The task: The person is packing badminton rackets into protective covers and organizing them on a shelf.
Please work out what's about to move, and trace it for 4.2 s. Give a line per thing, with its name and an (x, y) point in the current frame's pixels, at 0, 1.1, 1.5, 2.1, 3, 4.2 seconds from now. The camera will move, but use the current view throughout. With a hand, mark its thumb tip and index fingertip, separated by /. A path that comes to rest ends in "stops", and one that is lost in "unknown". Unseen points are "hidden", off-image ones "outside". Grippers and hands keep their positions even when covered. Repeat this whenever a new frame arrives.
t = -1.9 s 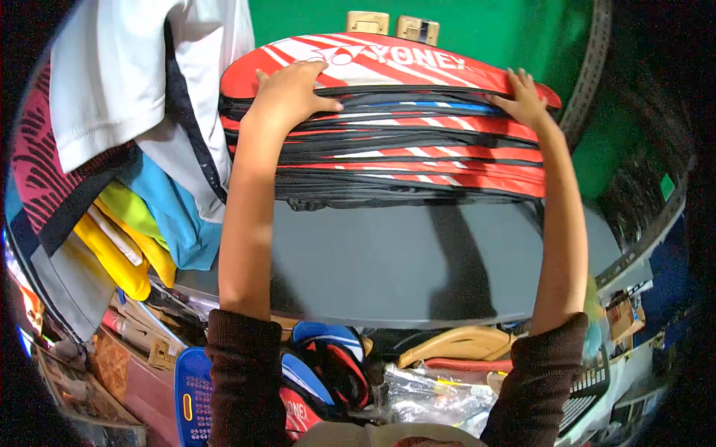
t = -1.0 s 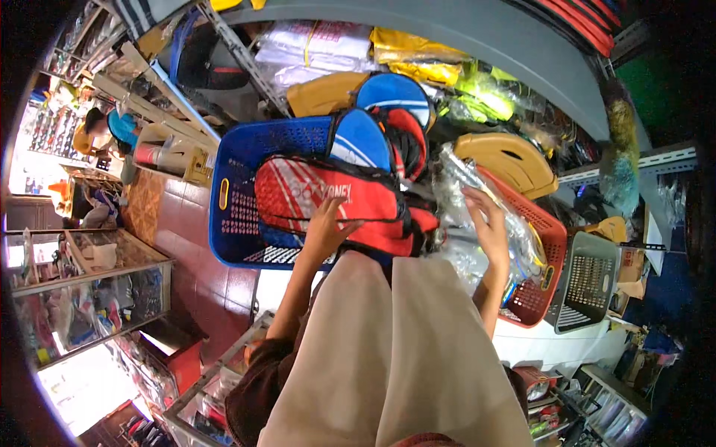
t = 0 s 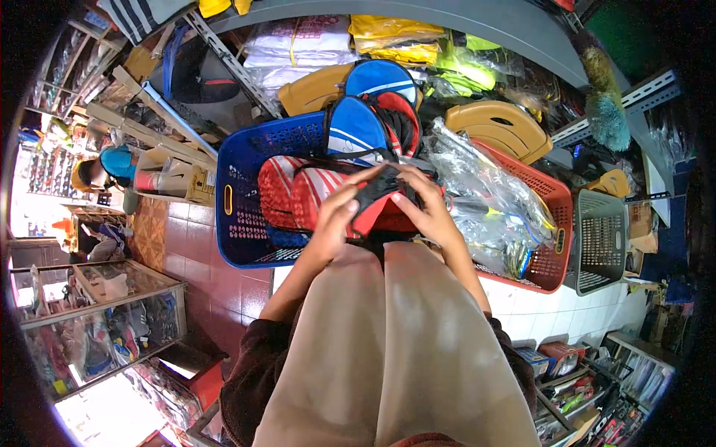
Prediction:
red Yonex racket cover: (349, 201) (444, 27) outside (447, 43) (424, 55) (381, 61)
bunch of plastic-wrapped rackets: (490, 207) (490, 207) (490, 207) (490, 207) (490, 207) (476, 195)
left hand: (355, 198)/(380, 182) (415, 133)/(405, 106) (487, 114)/(458, 63) (470, 109)/(471, 92) (339, 93)/(356, 74) (319, 121)/(313, 103)
right hand: (395, 198)/(394, 175) (549, 27)/(536, 24) unknown

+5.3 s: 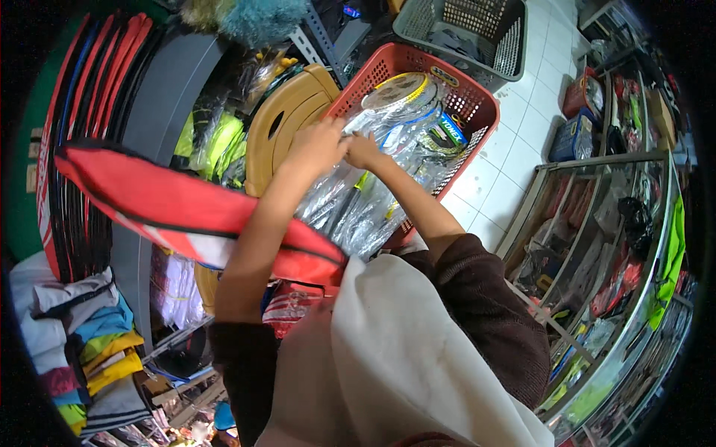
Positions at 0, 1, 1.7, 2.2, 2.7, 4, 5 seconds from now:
red Yonex racket cover: (201, 218) (201, 218) (201, 218) (201, 218) (201, 218) (213, 250) (205, 250)
plastic-wrapped red and white racket: hidden hidden hidden hidden (398, 155) (112, 200) (164, 258)
bunch of plastic-wrapped rackets: (364, 173) (362, 157) (377, 153) (389, 147) (357, 148) (292, 355) (292, 355)
left hand: (345, 144)/(335, 127) (308, 148)/(303, 146) (361, 182)/(355, 167) (371, 173)/(364, 159) (352, 170)/(348, 158) (214, 211)/(187, 228) (165, 271)/(149, 266)
right hand: (342, 154)/(341, 142) (413, 155)/(414, 155) (397, 149)/(395, 151) (402, 145)/(401, 150) (433, 132)/(434, 141) unknown

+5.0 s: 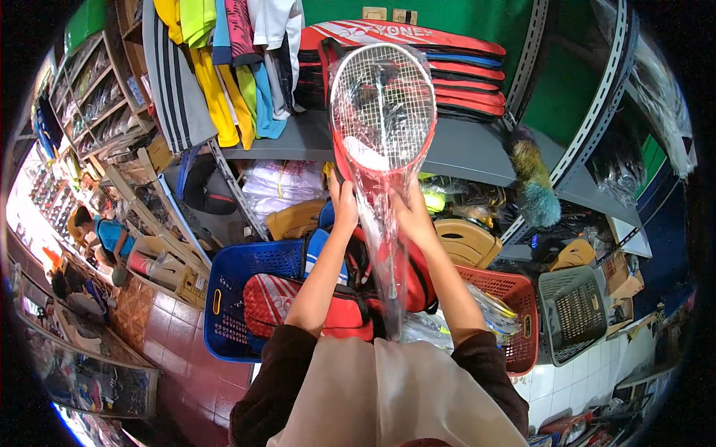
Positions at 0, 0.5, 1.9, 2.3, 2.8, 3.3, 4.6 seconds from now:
red Yonex racket cover: (386, 218) (384, 193) (379, 204) (398, 205) (398, 195) (402, 205) (403, 217)
plastic-wrapped red and white racket: (386, 184) (412, 109) (415, 105) (388, 127) (386, 183) (395, 193) (391, 200)
left hand: (350, 179)/(344, 160) (354, 168)/(343, 151) (340, 176)/(348, 161) (350, 171)/(355, 156) (355, 176)/(356, 161) (366, 175)/(362, 158) (369, 50)/(362, 43)
right hand: (392, 190)/(403, 164) (421, 102)/(421, 82) (433, 105)/(412, 102) (393, 156)/(386, 154) (395, 237)/(392, 229) (383, 152)/(390, 139) (372, 126)/(404, 87)

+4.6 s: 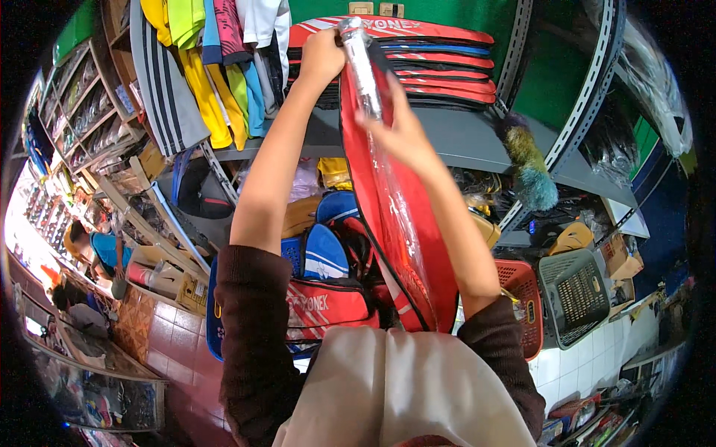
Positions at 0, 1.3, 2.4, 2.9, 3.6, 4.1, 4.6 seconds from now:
red Yonex racket cover: (403, 207) (421, 214) (426, 235) (437, 230) (439, 171) (434, 129) (404, 124)
plastic-wrapped red and white racket: (389, 190) (419, 174) (419, 202) (426, 202) (433, 138) (429, 91) (403, 86)
left hand: (358, 40)/(351, 34) (370, 42)/(377, 28) (381, 120)/(375, 97) (386, 116)/(377, 117) (389, 9)/(382, 10) outside outside
right hand: (366, 116)/(396, 76) (385, 67)/(399, 33) (380, 125)/(384, 98) (395, 125)/(401, 93) (406, 22)/outside outside outside

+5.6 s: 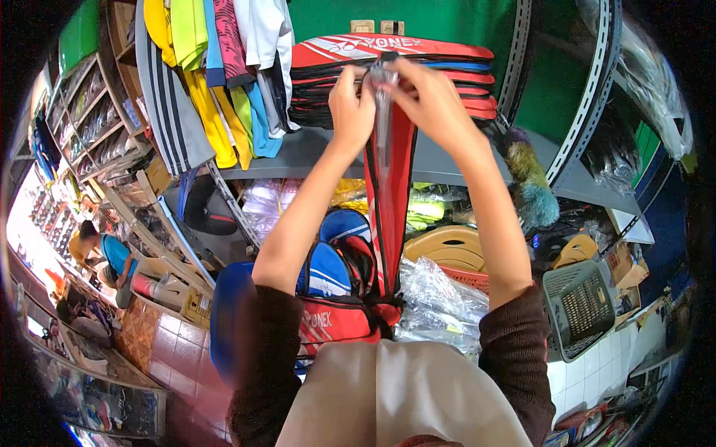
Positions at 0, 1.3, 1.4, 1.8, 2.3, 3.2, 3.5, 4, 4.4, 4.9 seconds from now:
red Yonex racket cover: (388, 184) (384, 210) (383, 218) (388, 229) (384, 210) (374, 200) (379, 196) (378, 200) (388, 186) (383, 195)
plastic-wrapped red and white racket: (385, 151) (386, 181) (384, 201) (389, 218) (371, 227) (357, 233) (364, 229) (361, 233) (378, 242) (362, 239)
left hand: (365, 76)/(363, 78) (369, 101)/(366, 101) (374, 109)/(371, 108) (379, 115)/(386, 107) (372, 103)/(376, 112) (355, 80)/(378, 94) (352, 79)/(376, 98) (353, 79)/(376, 104) (375, 80)/(401, 101) (378, 91)/(388, 113)
right hand: (389, 88)/(392, 72) (393, 87)/(385, 72) (388, 119)/(384, 88) (397, 128)/(393, 114) (388, 128)/(387, 117) (380, 115)/(379, 99) (380, 148)/(391, 115) (383, 150)/(385, 142) (398, 97)/(398, 90) (380, 212)/(394, 170)

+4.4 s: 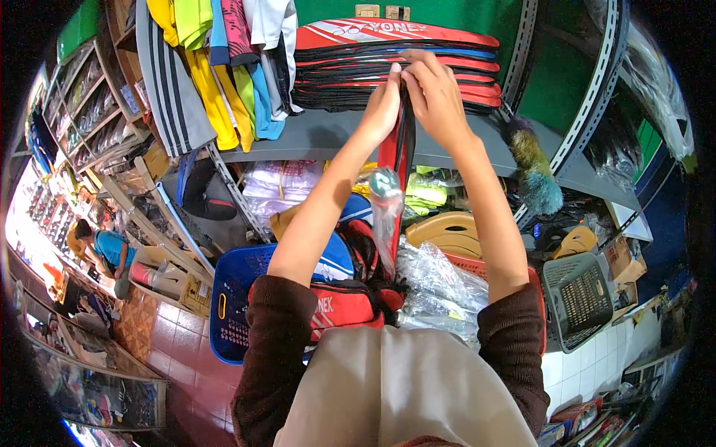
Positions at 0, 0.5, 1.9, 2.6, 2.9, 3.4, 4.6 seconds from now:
red Yonex racket cover: (395, 168) (389, 177) (406, 191) (417, 134) (398, 155) (390, 163) (365, 177)
plastic-wrapped red and white racket: (385, 223) (367, 221) (408, 157) (406, 116) (382, 132) (376, 146) (372, 193)
left hand: (384, 61)/(408, 83) (387, 72)/(395, 94) (415, 71)/(405, 76) outside outside outside (317, 4)/outside
right hand: (408, 78)/(408, 70) (389, 192)/(403, 150) (401, 134)/(408, 134) outside (382, 14)/(382, 14) outside (372, 100)/(372, 97)

